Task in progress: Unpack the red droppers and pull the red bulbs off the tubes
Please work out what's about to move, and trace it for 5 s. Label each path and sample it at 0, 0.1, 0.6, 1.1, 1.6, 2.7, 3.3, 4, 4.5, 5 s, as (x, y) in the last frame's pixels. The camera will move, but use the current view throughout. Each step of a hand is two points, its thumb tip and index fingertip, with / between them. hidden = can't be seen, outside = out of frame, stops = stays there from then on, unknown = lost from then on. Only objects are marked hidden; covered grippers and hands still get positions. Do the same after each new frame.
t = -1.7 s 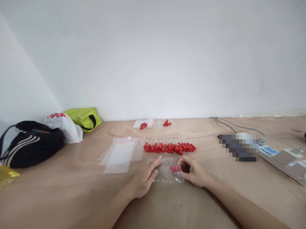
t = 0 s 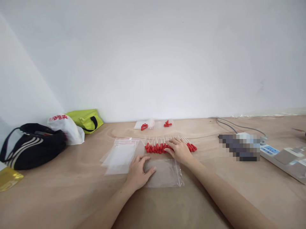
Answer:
clear zip bag: (164, 174) (163, 173) (131, 148) (122, 157) (119, 158) stops
red dropper bulb: hidden hidden hidden hidden (146, 148) (147, 149) (153, 160) (160, 163) (161, 166) (161, 167)
clear dropper tube: hidden hidden hidden hidden hidden (144, 143) (166, 156) (170, 162) (170, 166) (171, 167)
left hand: (152, 167)/(150, 160) (153, 168)/(150, 163) (120, 152)/(124, 150) (117, 160)/(118, 157) (150, 177)/(153, 162) (149, 152)/(149, 151) (150, 163)/(151, 162) (161, 166)/(164, 160) (160, 166)/(163, 170) (159, 167)/(161, 173)
right hand: (166, 148)/(165, 145) (169, 149)/(168, 146) (186, 161)/(182, 160) (184, 162)/(180, 163) (178, 180)/(171, 165) (173, 169)/(167, 162) (174, 169)/(173, 149) (167, 164)/(165, 164) (168, 167)/(167, 169) (168, 168)/(169, 172)

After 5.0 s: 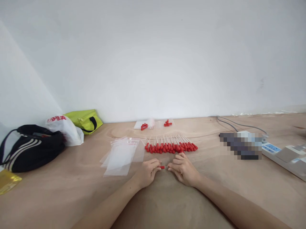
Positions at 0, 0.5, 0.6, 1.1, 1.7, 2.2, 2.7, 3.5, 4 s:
red dropper bulb: (162, 167) (157, 165) (154, 162) (140, 158) (141, 159) stops
clear dropper tube: (172, 167) (175, 165) (174, 163) (172, 161) (170, 163) (167, 165) stops
red dropper bulb: hidden hidden hidden (146, 148) (146, 148) (143, 140) (160, 166) (161, 171) (161, 171)
clear dropper tube: hidden hidden hidden hidden hidden (146, 130) (171, 165) (171, 171) (170, 172)
left hand: (160, 167)/(162, 173) (156, 165)/(159, 169) (153, 162)/(156, 163) (142, 157)/(143, 159) (142, 153)/(142, 153) (143, 145)/(142, 146) (156, 167)/(156, 167) (162, 170)/(160, 173) (160, 170)/(159, 176)
right hand: (169, 168)/(170, 172) (174, 166)/(171, 167) (175, 165)/(170, 162) (174, 165)/(169, 167) (169, 178)/(167, 169) (174, 167)/(171, 163) (171, 169)/(168, 162) (170, 172)/(169, 174) (170, 172)/(171, 177)

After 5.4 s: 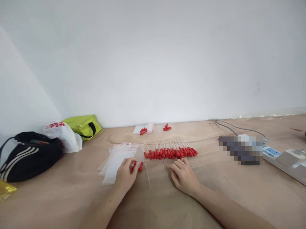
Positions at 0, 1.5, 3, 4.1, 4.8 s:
red dropper bulb: (134, 165) hidden (145, 167) stops
clear dropper tube: (168, 165) (165, 171) stops
red dropper bulb: (146, 155) (148, 156) (160, 176) (159, 179) (143, 165)
clear dropper tube: (142, 148) (146, 146) (169, 176) (167, 179) (169, 166)
left hand: (137, 163)/(136, 162) (153, 156)/(150, 158) (159, 177)/(162, 177) (158, 178)/(161, 181) (141, 167)/(145, 161)
right hand: (173, 170)/(168, 170) (171, 167)/(171, 171) (169, 176)/(167, 176) (171, 178)/(171, 180) (174, 169)/(170, 167)

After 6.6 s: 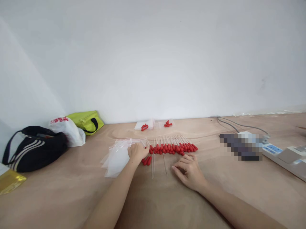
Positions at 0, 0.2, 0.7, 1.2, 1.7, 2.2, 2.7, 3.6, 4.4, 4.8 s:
red dropper bulb: (146, 148) (146, 148) (156, 166) (159, 168) (159, 172) (158, 172) (139, 153) (142, 159) (144, 157) (144, 157)
clear dropper tube: (153, 153) (156, 156) (165, 164) (168, 168) (168, 171) (166, 172) (163, 161) (156, 167) stops
red dropper bulb: (151, 151) (151, 151) (151, 151) (151, 151) (151, 151) (151, 151) (151, 151) (151, 151) (142, 147) (154, 166)
clear dropper tube: hidden hidden (147, 144) (147, 144) (147, 144) (147, 144) (147, 144) (147, 144) (145, 137) (163, 163)
left hand: (148, 147)/(144, 151) (146, 146)/(143, 151) (155, 168)/(154, 169) (160, 169)/(162, 165) (158, 170)/(160, 173) (154, 169)/(159, 171) (140, 154)/(139, 151) (141, 156)/(142, 155) (144, 148)/(143, 153) (152, 166)/(151, 171)
right hand: (175, 166)/(174, 170) (175, 166)/(174, 170) (168, 173)/(164, 163) (167, 168)/(164, 166) (169, 171)/(167, 171) (170, 170)/(168, 171) (168, 165)/(164, 163) (159, 172)/(161, 166) (175, 164)/(176, 170) (172, 169)/(170, 156)

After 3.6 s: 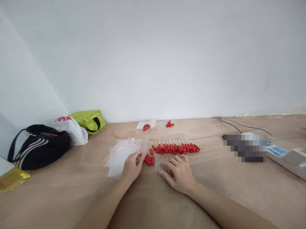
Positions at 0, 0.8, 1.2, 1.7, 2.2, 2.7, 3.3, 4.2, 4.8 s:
red dropper bulb: (152, 151) (144, 147) (156, 165) (163, 168) (162, 169) (163, 173) (162, 173) (146, 155) (147, 156)
clear dropper tube: (149, 144) (147, 137) (166, 163) (172, 168) (171, 169) (171, 173) (170, 174) (161, 162) (160, 167)
left hand: (143, 156)/(144, 154) (146, 147)/(145, 152) (154, 166)/(153, 171) (161, 170)/(162, 170) (162, 170)/(165, 167) (161, 171)/(164, 174) (159, 172)/(162, 177) (147, 156)/(146, 152) (147, 151)/(146, 153)
right hand: (161, 171)/(163, 165) (177, 164)/(178, 170) (174, 169)/(172, 156) (170, 168)/(167, 166) (170, 170)/(166, 168) (172, 172)/(171, 173) (173, 174)/(172, 175) (163, 163)/(161, 162) (172, 167)/(174, 166)

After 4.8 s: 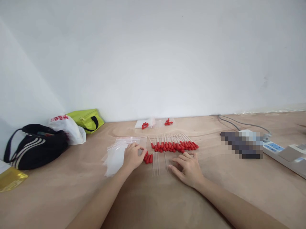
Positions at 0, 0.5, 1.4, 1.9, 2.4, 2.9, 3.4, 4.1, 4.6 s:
red dropper bulb: (153, 146) (151, 144) (159, 163) (160, 168) (154, 166) (139, 149) (143, 154) hidden hidden
clear dropper tube: (150, 139) (155, 147) (168, 163) (168, 167) (171, 166) (165, 156) (159, 161) (160, 164) (160, 164)
left hand: (146, 149)/(144, 152) (150, 141)/(148, 143) (159, 164)/(159, 165) (159, 166)/(161, 168) (153, 165)/(156, 168) (138, 151)/(140, 146) (141, 151)/(142, 150) (152, 154)/(153, 150) (153, 147)/(156, 145)
right hand: (171, 165)/(172, 164) (177, 163)/(176, 166) (167, 164)/(163, 160) (169, 168)/(166, 167) (173, 166)/(170, 167) (170, 159)/(166, 158) (156, 172)/(159, 163) (176, 166)/(173, 165) (176, 165)/(174, 165)

